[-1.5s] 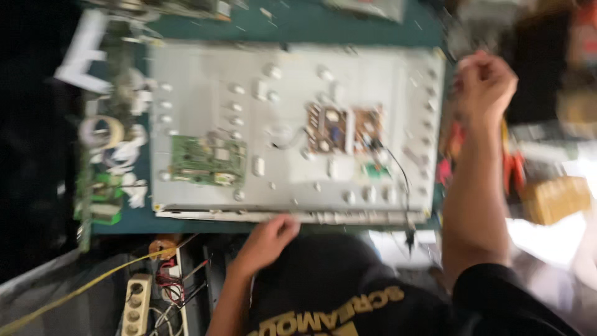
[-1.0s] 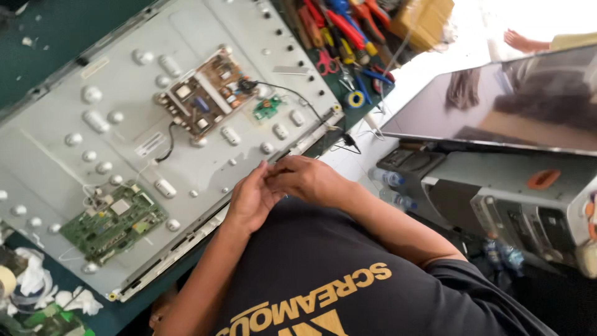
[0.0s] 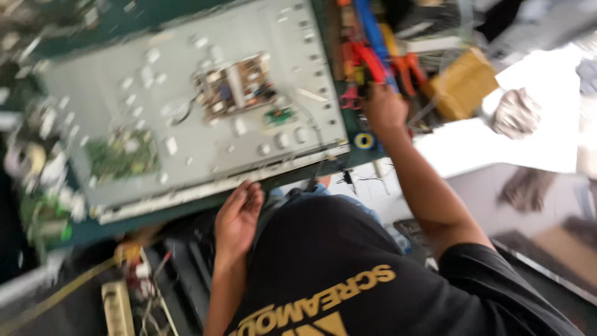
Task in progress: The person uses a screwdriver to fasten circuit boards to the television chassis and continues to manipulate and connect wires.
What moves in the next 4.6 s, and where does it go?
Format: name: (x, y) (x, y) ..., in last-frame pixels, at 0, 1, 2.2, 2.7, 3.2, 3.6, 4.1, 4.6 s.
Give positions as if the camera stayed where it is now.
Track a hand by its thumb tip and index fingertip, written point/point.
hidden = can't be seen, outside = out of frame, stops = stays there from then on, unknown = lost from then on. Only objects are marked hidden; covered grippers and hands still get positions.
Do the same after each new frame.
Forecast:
long screwdriver with yellow and black handle: hidden (375, 134) (316, 180) (348, 154) (327, 80) (292, 66) (281, 59) (279, 55)
left hand: (242, 198)/(248, 189) (223, 176)/(228, 172) (210, 151)/(221, 159) (239, 167)/(242, 160) (212, 180)/(216, 168) (206, 192)/(209, 178) stops
right hand: (362, 107)/(375, 93) (391, 178)/(389, 161) (338, 207)/(340, 184) (313, 157)/(306, 153) (300, 91)/(300, 89) (274, 83)/(276, 81) (260, 79)/(268, 78) (259, 73)/(268, 73)

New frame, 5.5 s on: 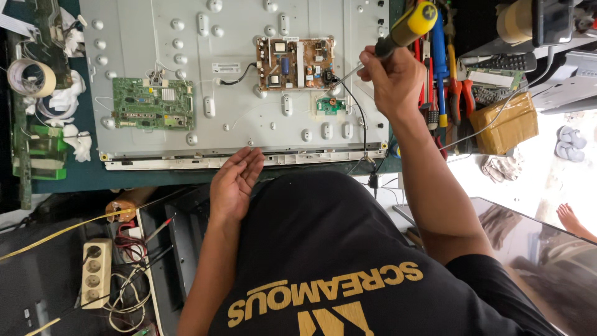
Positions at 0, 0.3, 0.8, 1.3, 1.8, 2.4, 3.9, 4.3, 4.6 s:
long screwdriver with yellow and black handle: (385, 49) (391, 42) (379, 47) (400, 57) (372, 156) (335, 168) outside outside outside
left hand: (246, 168)/(251, 156) (245, 171)/(249, 158) (242, 165)/(245, 167) (242, 160)/(245, 158) (244, 135)/(249, 139) (244, 120)/(248, 125) (257, 74)/(256, 76) (255, 78)/(255, 76) (251, 84)/(247, 84)
right hand: (366, 59)/(370, 58) (382, 53)/(380, 40) (369, 59)/(376, 48) (387, 70)/(398, 56) (389, 167)/(395, 153) (328, 184)/(356, 172) (260, 1)/(269, 3) outside outside

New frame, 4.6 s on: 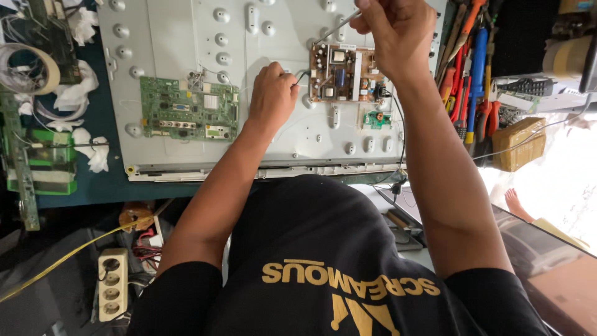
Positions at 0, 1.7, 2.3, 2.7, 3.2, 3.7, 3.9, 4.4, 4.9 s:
long screwdriver with yellow and black handle: (349, 20) hidden (432, 194) (435, 212) (537, 120) (518, 65) (524, 67) (525, 41) (500, 14)
left hand: (299, 90)/(295, 90) (266, 137)/(270, 128) (295, 150)/(297, 150) (300, 153)/(302, 155) (294, 161)/(299, 156) (273, 174)/(274, 173) (286, 174)/(288, 173) (318, 164)/(316, 162) (315, 163)/(312, 159)

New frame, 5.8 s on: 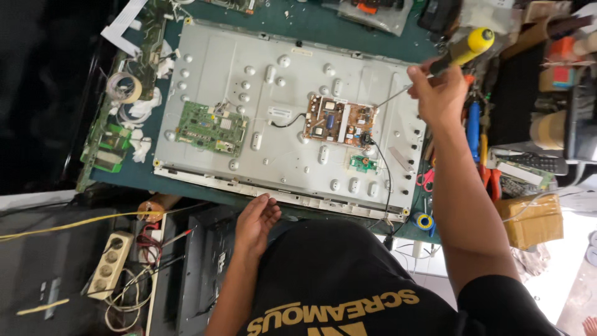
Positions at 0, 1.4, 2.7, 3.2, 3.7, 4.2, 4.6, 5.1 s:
long screwdriver with yellow and black handle: (437, 70) (425, 62) (451, 238) (456, 247) (465, 282) (458, 313) (467, 306) (484, 290)
left hand: (267, 203)/(269, 201) (263, 189)/(266, 189) outside outside (358, 25)/(354, 25) (353, 21)/(351, 23) (275, 0)/(275, 2) (387, 26)/(391, 19)
right hand: (416, 73)/(426, 75) (418, 64)/(430, 58) (548, 236)/(574, 246) (549, 288)/(561, 290) (486, 310)/(489, 303) outside/(476, 335) (484, 333)/(486, 324) (504, 314)/(504, 305)

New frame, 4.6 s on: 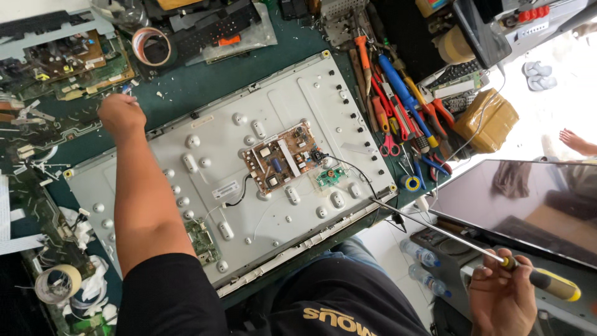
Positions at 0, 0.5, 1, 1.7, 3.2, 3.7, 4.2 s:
long screwdriver with yellow and black handle: (496, 258) (498, 229) (513, 242) (514, 238) (373, 241) (376, 249) (285, 191)
left hand: (135, 98)/(136, 99) (257, 56)/(256, 47) (308, 22)/(303, 23) (317, 25)/(317, 23) (249, 251)/(254, 247) (261, 233)/(271, 233) (236, 274)/(242, 262)
right hand: (525, 275)/(521, 265) (526, 241)/(521, 233) (550, 255)/(544, 242) (550, 250)/(541, 241) (393, 250)/(396, 234) (329, 249)/(336, 251) (269, 206)/(271, 202)

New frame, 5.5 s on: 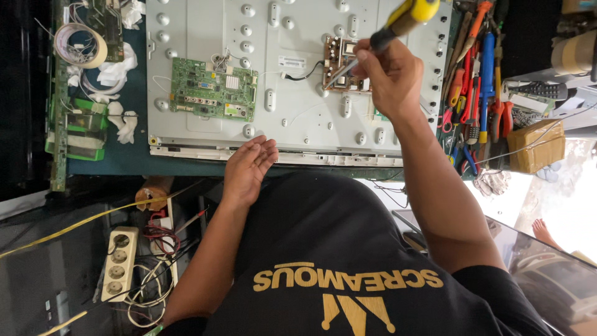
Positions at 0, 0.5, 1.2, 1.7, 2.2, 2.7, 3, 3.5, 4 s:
long screwdriver with yellow and black handle: (381, 40) (387, 40) (407, 55) (442, 173) (469, 181) (510, 189) (490, 183) (464, 164) (437, 190)
left hand: (259, 150)/(265, 144) (261, 149)/(267, 144) (270, 149)/(274, 151) (291, 154)/(293, 150) (331, 156)/(331, 151) (346, 175)/(344, 173) (345, 174)/(342, 173) (231, 143)/(232, 101) (205, 123)/(215, 63)
right hand: (364, 56)/(362, 51) (376, 46)/(391, 36) (399, 59)/(407, 48) (469, 182)/(467, 172) (496, 193)/(493, 182) (487, 194)/(497, 185) (466, 190)/(472, 187) (472, 168)/(481, 165) (443, 191)/(447, 191)

